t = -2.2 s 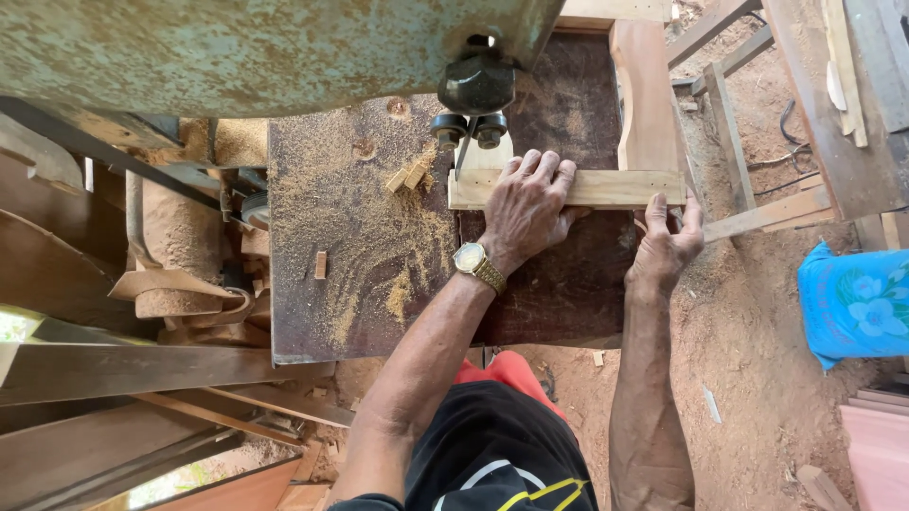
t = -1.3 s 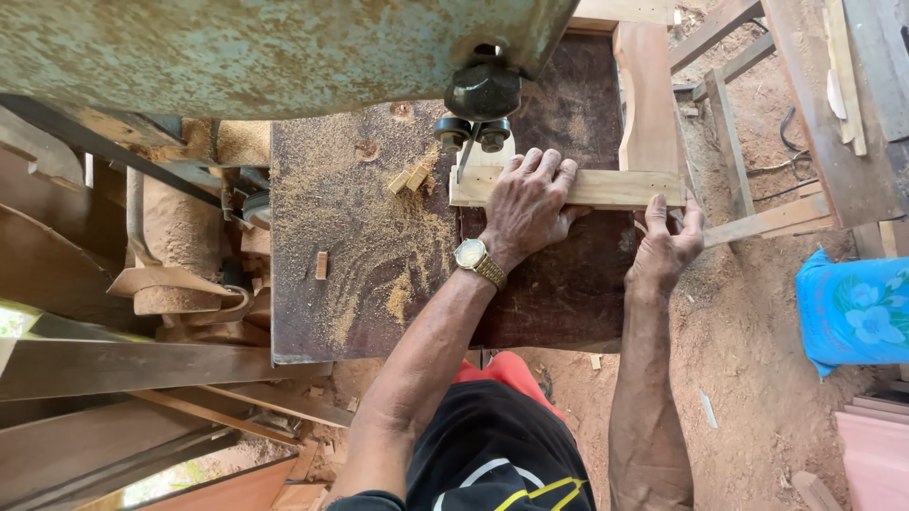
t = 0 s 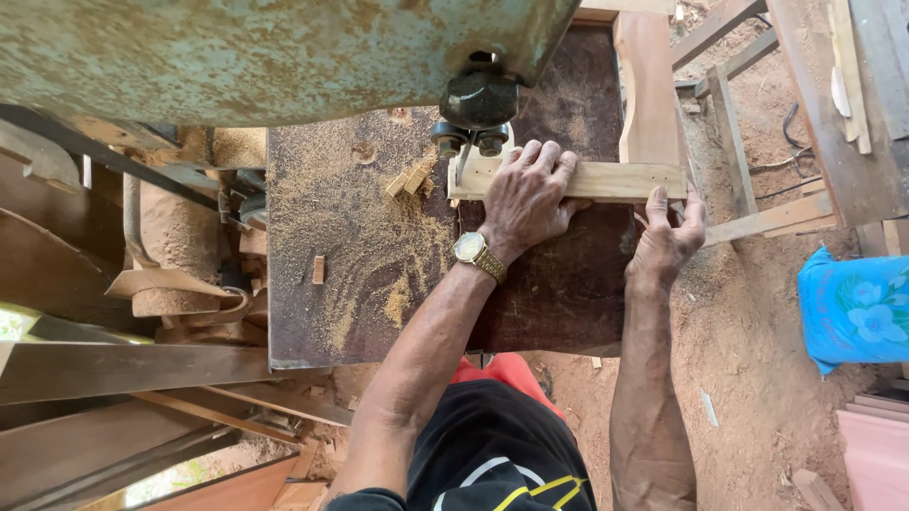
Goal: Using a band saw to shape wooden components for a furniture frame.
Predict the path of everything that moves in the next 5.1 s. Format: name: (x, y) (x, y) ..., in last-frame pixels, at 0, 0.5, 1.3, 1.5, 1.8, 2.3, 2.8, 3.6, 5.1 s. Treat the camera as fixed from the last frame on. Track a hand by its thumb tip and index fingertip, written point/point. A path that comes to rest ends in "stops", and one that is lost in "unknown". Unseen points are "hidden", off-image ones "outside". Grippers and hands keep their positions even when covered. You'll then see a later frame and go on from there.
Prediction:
square wooden furniture frame: (571, 89) (571, 90) (612, 198) (610, 291) (575, 353) (576, 326) (571, 313) (569, 306) (570, 302)
left hand: (586, 205)/(567, 157) (583, 203)/(567, 153) (604, 306)/(619, 262) (589, 407)/(578, 338) (527, 378)/(478, 291) (520, 356)/(488, 289) (512, 342)/(483, 283) stops
right hand: (657, 189)/(678, 178) (657, 188)/(676, 179) (690, 264)/(728, 284) (699, 378)/(731, 385) (672, 450)/(698, 446) (662, 436)/(696, 429) (651, 423)/(695, 409) (652, 414)/(691, 402) (653, 410)/(690, 398)

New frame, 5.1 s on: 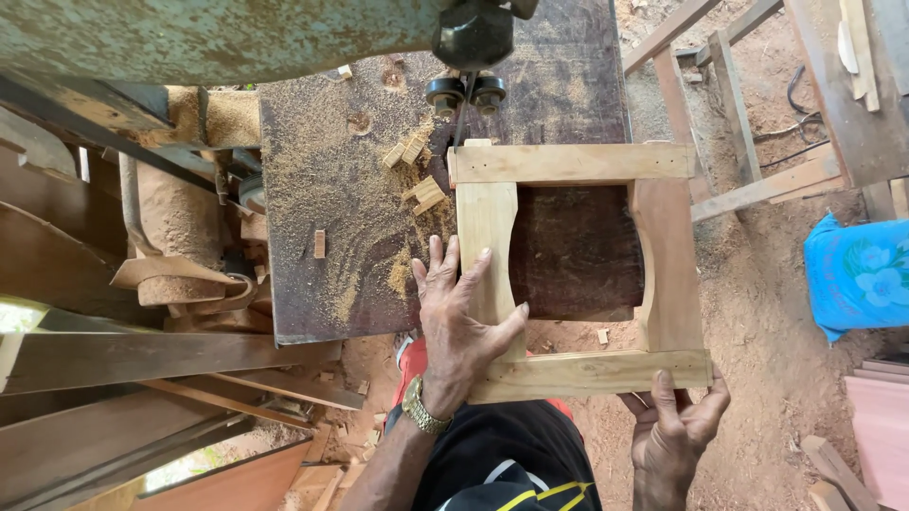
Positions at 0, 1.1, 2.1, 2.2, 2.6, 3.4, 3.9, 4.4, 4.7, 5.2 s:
square wooden furniture frame: (578, 268) (576, 263) (578, 254) (579, 253) (578, 251) (582, 247) (665, 279) (657, 267) (635, 220) (622, 170)
small reddish wood offcut: hidden hidden hidden hidden hidden (435, 187) (435, 187) (398, 222) hidden hidden
left hand: (520, 309)/(486, 250) (519, 303)/(485, 243) (519, 296)/(485, 235) (519, 296)/(485, 235) (519, 293)/(484, 234) (532, 299)/(487, 248) (434, 236)/(397, 225) (403, 241)/(387, 217) (518, 377)/(495, 327) (586, 274)/(611, 233)
right hand: (665, 374)/(703, 360) (664, 368)/(700, 357) (664, 359)/(701, 348) (664, 358)/(700, 348) (664, 356)/(701, 346) (670, 351)/(707, 336) (747, 342)/(802, 336) (744, 333)/(796, 325) (743, 247)/(779, 205) (691, 288)/(707, 262)

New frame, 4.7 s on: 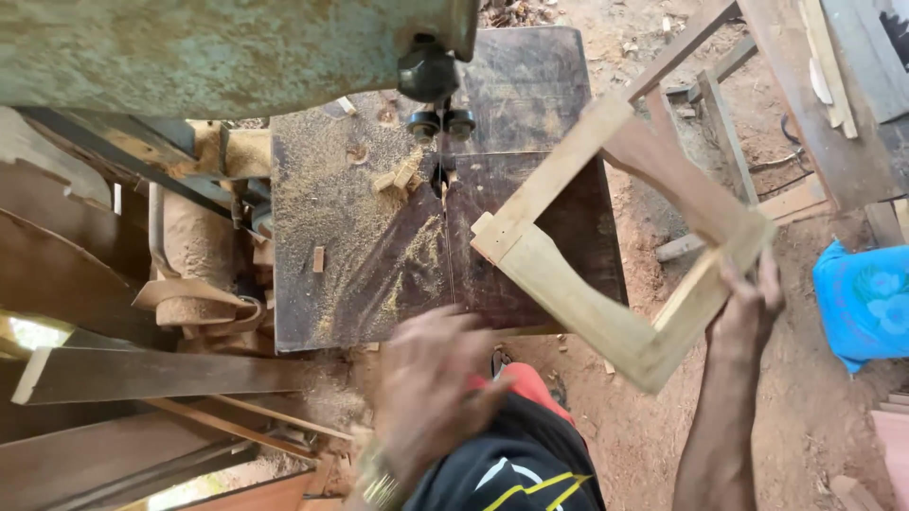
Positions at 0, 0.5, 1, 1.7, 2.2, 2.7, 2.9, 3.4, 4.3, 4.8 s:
square wooden furniture frame: (625, 238) (607, 191) (579, 157) (564, 126) (562, 124) (561, 120) stops
left hand: (504, 372)/(483, 323) (574, 284)/(595, 246) (584, 253)/(590, 208) (576, 232)/(572, 177) (574, 229)/(569, 175) (570, 226)/(568, 172) (571, 225)/(568, 171) stops
right hand: (724, 263)/(760, 225) (675, 300)/(692, 277) (669, 258)/(683, 245) (654, 223)/(666, 215) (651, 218)/(667, 206) (649, 216)/(667, 204) (648, 216)/(668, 203) (648, 212)/(669, 198) stops

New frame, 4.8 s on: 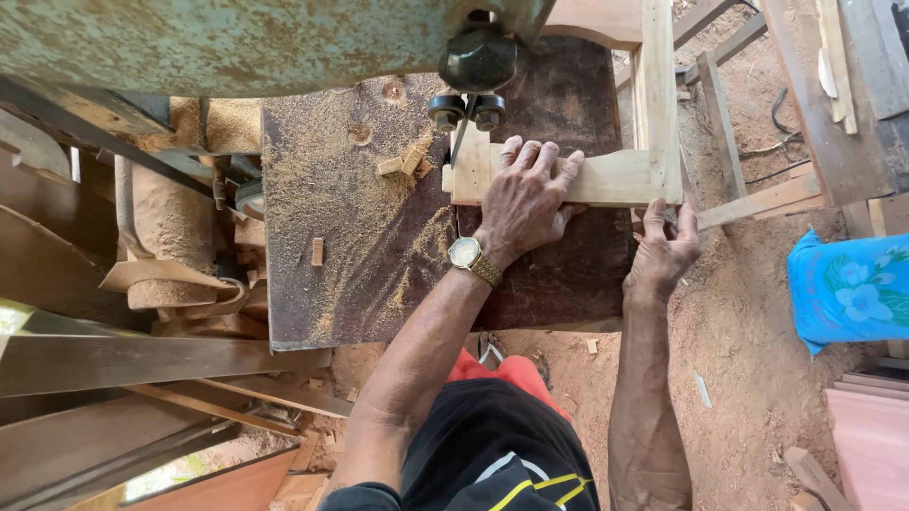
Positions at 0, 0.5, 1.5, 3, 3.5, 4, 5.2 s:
square wooden furniture frame: (567, 94) (566, 90) (566, 87) (610, 260) (586, 308) (572, 290) (570, 283)
left hand: (575, 210)/(576, 150) (573, 207)/(574, 147) (574, 202)/(574, 141) (604, 391)/(618, 324) (522, 351)/(477, 270) (495, 327)/(479, 264) (491, 322)/(475, 260)
right hand: (655, 199)/(676, 185) (655, 194)/(677, 178) (656, 189)/(674, 175) (702, 320)/(738, 330) (671, 408)/(700, 390) (660, 388)/(691, 371) (658, 379)/(689, 364)

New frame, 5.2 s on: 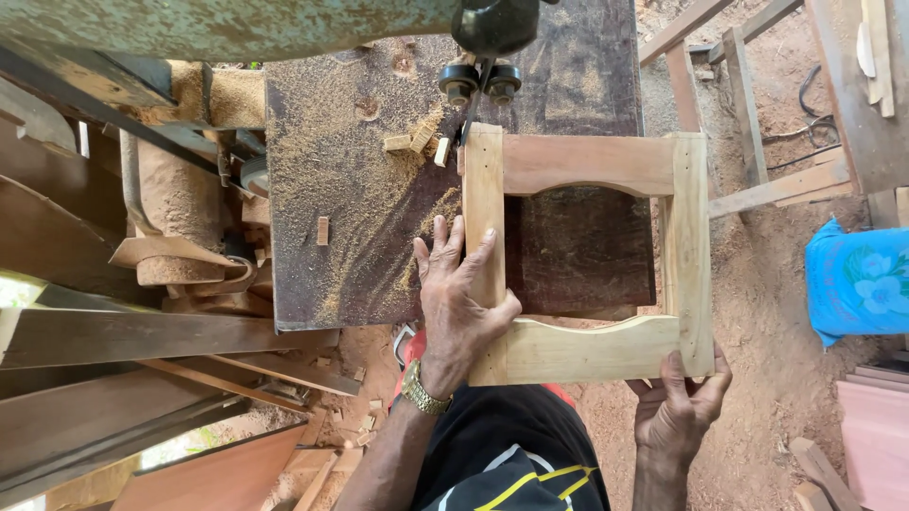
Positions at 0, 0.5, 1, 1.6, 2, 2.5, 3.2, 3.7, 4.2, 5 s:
square wooden furniture frame: (587, 257) (586, 258) (585, 254) (586, 248) (586, 243) (587, 237) (666, 267) (622, 206) (615, 198) (583, 284)
left hand: (505, 294)/(491, 231) (506, 292)/(491, 229) (506, 291)/(489, 227) (507, 285)/(486, 227) (505, 280)/(485, 224) (503, 273)/(482, 218) (605, 392)/(643, 318) (621, 318)/(619, 278) (550, 264)/(505, 195) (531, 319)/(484, 243)
right hand: (674, 355)/(707, 341) (672, 354)/(705, 339) (673, 352)/(704, 336) (674, 344)/(704, 331) (674, 341)/(705, 327) (672, 335)/(702, 320) (790, 306)/(800, 292) (732, 290)/(725, 257) (678, 298)/(721, 291) (667, 382)/(703, 366)

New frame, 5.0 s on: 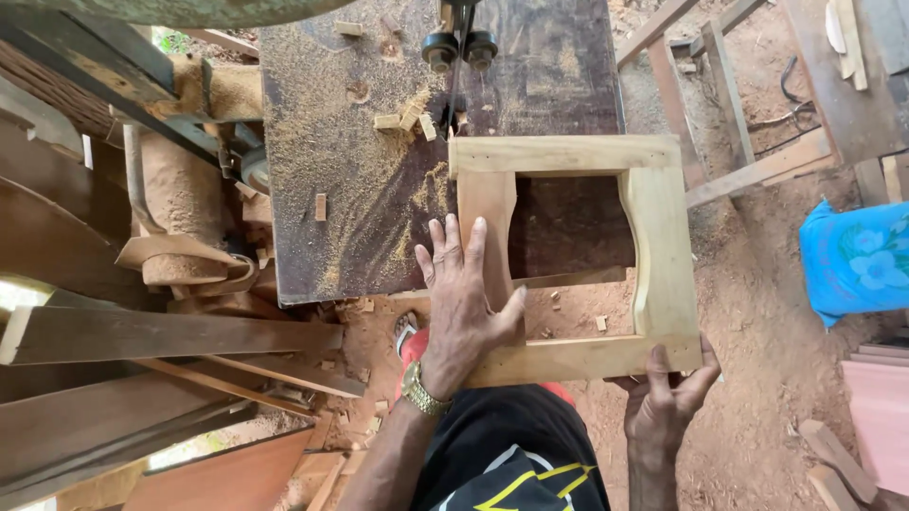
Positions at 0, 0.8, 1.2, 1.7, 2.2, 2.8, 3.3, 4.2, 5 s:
left hand: (523, 294)/(474, 219) (522, 282)/(481, 213) (521, 280)/(480, 211) (520, 278)/(479, 210) (528, 290)/(478, 212) (520, 368)/(492, 291) (516, 372)/(491, 292) (516, 369)/(489, 292) (516, 363)/(490, 287)

